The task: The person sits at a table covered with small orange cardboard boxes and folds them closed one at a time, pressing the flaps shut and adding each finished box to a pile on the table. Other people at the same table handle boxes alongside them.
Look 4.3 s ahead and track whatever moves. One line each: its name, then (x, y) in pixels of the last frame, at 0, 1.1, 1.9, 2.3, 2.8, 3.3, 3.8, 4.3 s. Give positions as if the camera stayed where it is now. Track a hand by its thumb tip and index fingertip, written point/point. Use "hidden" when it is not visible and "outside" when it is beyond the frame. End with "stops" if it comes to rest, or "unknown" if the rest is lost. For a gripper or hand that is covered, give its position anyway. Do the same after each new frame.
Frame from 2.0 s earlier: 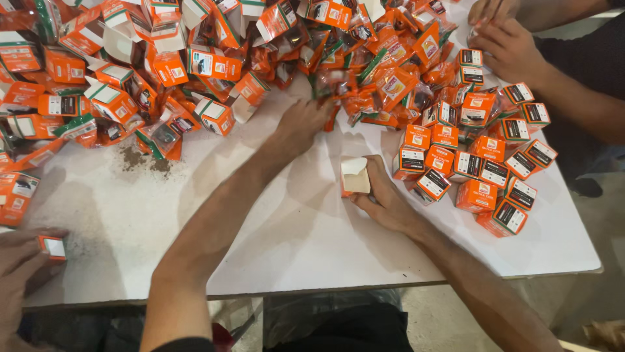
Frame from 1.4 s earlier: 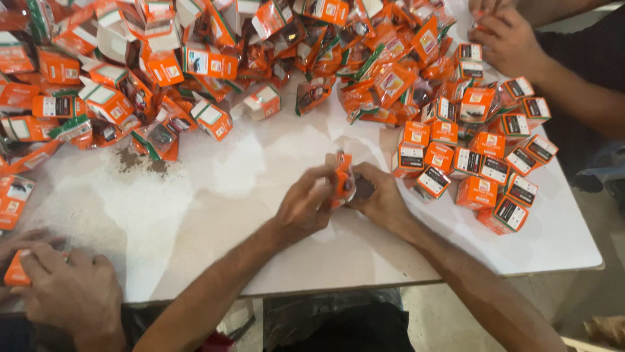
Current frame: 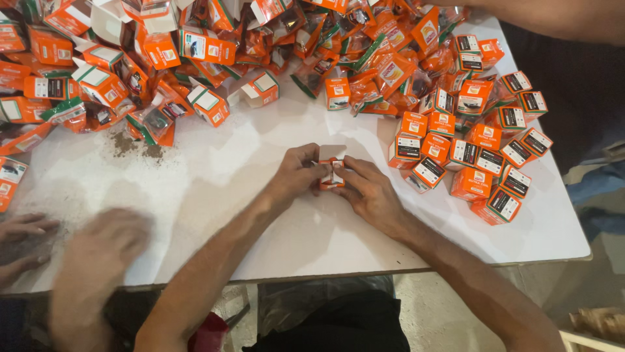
orange cardboard box: (332, 171) (336, 167) (469, 114) stops
orange cardboard box: (259, 90) (259, 90) (343, 161) (336, 158) (341, 167) (337, 168) (327, 169) (330, 175)
orange plastic packet: (311, 75) (311, 75) (320, 71) (299, 122) (340, 169) (334, 167) (327, 171) hidden
left hand: (327, 166)/(330, 166) (322, 188)/(326, 168) (323, 80)/(321, 56) (305, 124)/(297, 116) (328, 183)/(339, 162) (326, 163)/(308, 132) (320, 164)/(327, 159) (318, 164)/(331, 152)
right hand: (335, 193)/(336, 167) (348, 184)/(345, 173) (341, 185)/(338, 153) (331, 189)/(340, 158) (336, 191)/(336, 160) (332, 191)/(337, 162) (332, 192)/(333, 166) (331, 192)/(335, 168)

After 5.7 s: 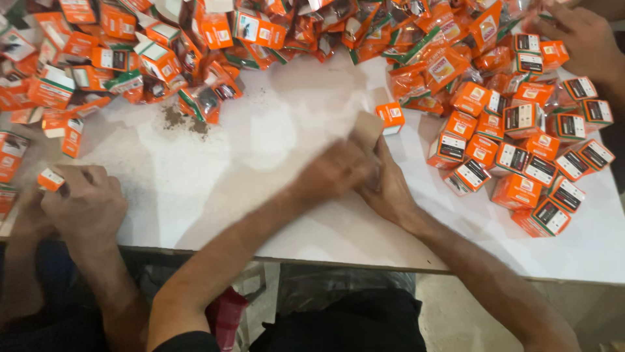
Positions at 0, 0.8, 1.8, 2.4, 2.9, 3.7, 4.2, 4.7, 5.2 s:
orange cardboard box: (390, 118) (390, 118) (390, 118) (390, 118) (390, 118) (390, 118) (391, 117) (430, 121) (428, 123)
orange cardboard box: (366, 135) (358, 161) (355, 159) (355, 164) (354, 163) (360, 174) (476, 96) stops
orange cardboard box: hidden hidden hidden hidden hidden outside outside outside (375, 144)
orange plastic packet: hidden (328, 138) (356, 161) (355, 165) hidden hidden hidden hidden hidden
left hand: (353, 173)/(365, 162) (318, 147)/(326, 129) (356, 159)/(350, 144) (340, 160)/(357, 155) (353, 162)/(361, 150) (349, 189)/(345, 185) (382, 144)/(394, 112) (252, 29)/outside (326, 130)/(326, 122)
right hand: (351, 180)/(373, 131) (356, 183)/(363, 157) (355, 184)/(362, 153) (359, 188)/(358, 162) (359, 187)/(367, 163) (357, 191)/(370, 148) (427, 136)/(460, 102) (404, 146)/(422, 114) (366, 156)/(376, 128)

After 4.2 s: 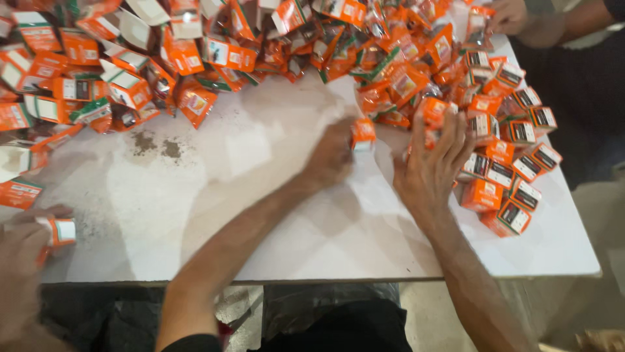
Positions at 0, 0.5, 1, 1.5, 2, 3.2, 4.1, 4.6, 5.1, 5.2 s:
orange cardboard box: (362, 134) (397, 137) stops
orange cardboard box: (186, 20) (176, 10) (348, 161) (331, 171) (353, 183) (337, 172) (343, 176) (339, 173) (455, 87) (455, 87)
orange cardboard box: (290, 17) (290, 17) (290, 17) (290, 17) (290, 17) (290, 17) (290, 17) (290, 17) (301, 5) (332, 21)
orange plastic packet: (196, 103) (196, 103) (196, 103) (230, 122) (347, 170) hidden hidden hidden hidden hidden
left hand: (356, 160)/(364, 129) (223, 57)/(222, 13) (301, 149)/(300, 142) (235, 135)/(232, 113) (341, 187)/(333, 184) (333, 161)/(341, 154) (334, 185)/(337, 170) (331, 198)/(340, 175) (304, 22)/outside (322, 30)/(320, 14)
right hand: (396, 150)/(422, 118) (376, 160)/(390, 130) (342, 173)/(349, 145) (335, 190)/(341, 147) (343, 195)/(348, 170) (338, 193)/(345, 161) (337, 193)/(353, 162) (344, 190)/(344, 175) (350, 172)/(360, 150) (363, 160)/(359, 144)

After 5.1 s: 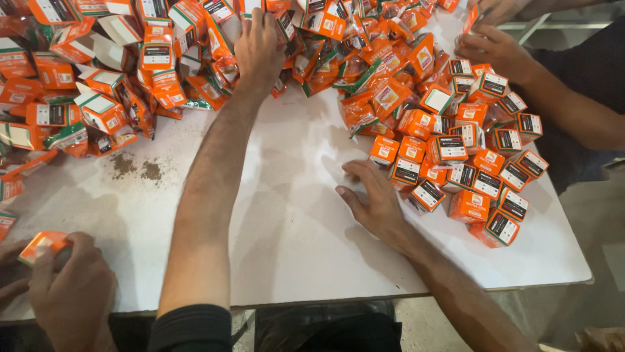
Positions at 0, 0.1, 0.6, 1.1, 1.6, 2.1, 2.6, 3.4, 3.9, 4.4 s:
orange cardboard box: (278, 26) (310, 42) (344, 176) (339, 184) (332, 183) (327, 182) (326, 184) (333, 187) (405, 124) (449, 123)
orange plastic packet: (358, 112) (358, 112) (357, 108) (300, 148) (335, 186) (328, 183) (325, 187) hidden hidden hidden
left hand: (284, 41)/(273, 13) (301, 49)/(298, 34) (354, 140)/(380, 119) (300, 152)/(307, 122) (328, 200)/(331, 182) (321, 176)/(320, 164) (312, 175)/(322, 178) (325, 200)/(328, 190) (298, 151)/(296, 137) (322, 123)/(321, 121)
right hand: (337, 191)/(346, 168) (350, 178)/(345, 161) (336, 194)/(351, 169) (333, 204)/(345, 173) (329, 208)/(335, 179) (327, 204)/(344, 166) (329, 206)/(328, 179) (328, 202)/(345, 182) (365, 157)/(402, 127) (335, 186)/(361, 143)

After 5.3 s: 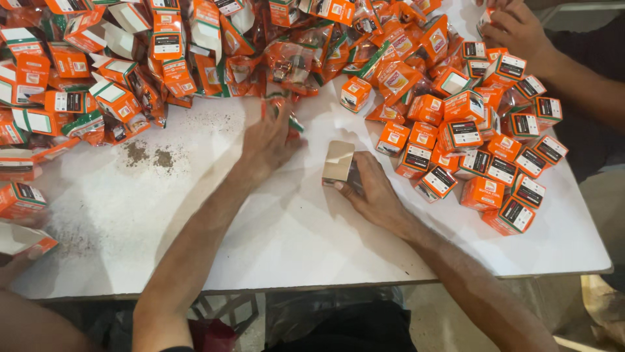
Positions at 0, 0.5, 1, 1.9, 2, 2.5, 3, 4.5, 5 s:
orange cardboard box: (339, 164) (345, 177) (342, 171) (334, 173) (333, 173) (335, 174) (339, 176) hidden (402, 106)
orange cardboard box: hidden hidden hidden (276, 110) (276, 110) (276, 110) (276, 110) (430, 87) (432, 88)
orange plastic packet: (276, 108) (340, 162) (340, 173) hidden hidden hidden hidden hidden hidden
left hand: (299, 143)/(287, 113) (331, 183)/(339, 174) (332, 174)/(336, 163) (327, 165)/(326, 165) (328, 167)/(328, 164) (332, 165)/(334, 156) (333, 186)/(336, 174) (431, 98)/(418, 87) (316, 22)/outside
right hand: (336, 184)/(346, 154) (336, 192)/(343, 164) (334, 194)/(346, 161) (338, 192)/(337, 162) (341, 192)/(337, 163) (340, 191)/(341, 170) (339, 191)/(352, 164) (325, 219)/(320, 203) (324, 213)/(327, 196)

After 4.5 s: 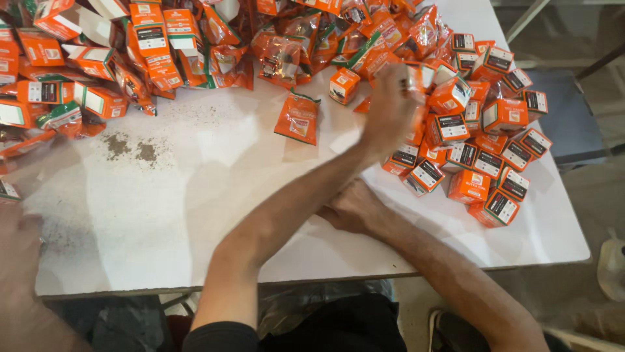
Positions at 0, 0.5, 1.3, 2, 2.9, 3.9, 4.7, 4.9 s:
orange cardboard box: hidden outside (333, 157) (333, 159) (319, 159) (327, 164) (410, 80) (417, 79)
orange plastic packet: (298, 118) (298, 118) (308, 133) (330, 159) (317, 162) hidden hidden hidden
left hand: (418, 90)/(405, 79) (302, 10)/outside (319, 119)/(303, 109) (331, 177)/(336, 156) (322, 158)/(321, 156) (320, 176)/(322, 165) (214, 77)/(196, 39) (146, 32)/(144, 1)
right hand: (312, 212)/(307, 196) (311, 205)/(313, 189) (327, 179)/(338, 145) (328, 188)/(329, 160) (330, 184)/(326, 152) (329, 184)/(344, 159) (348, 135)/(393, 100) (333, 159)/(352, 118)

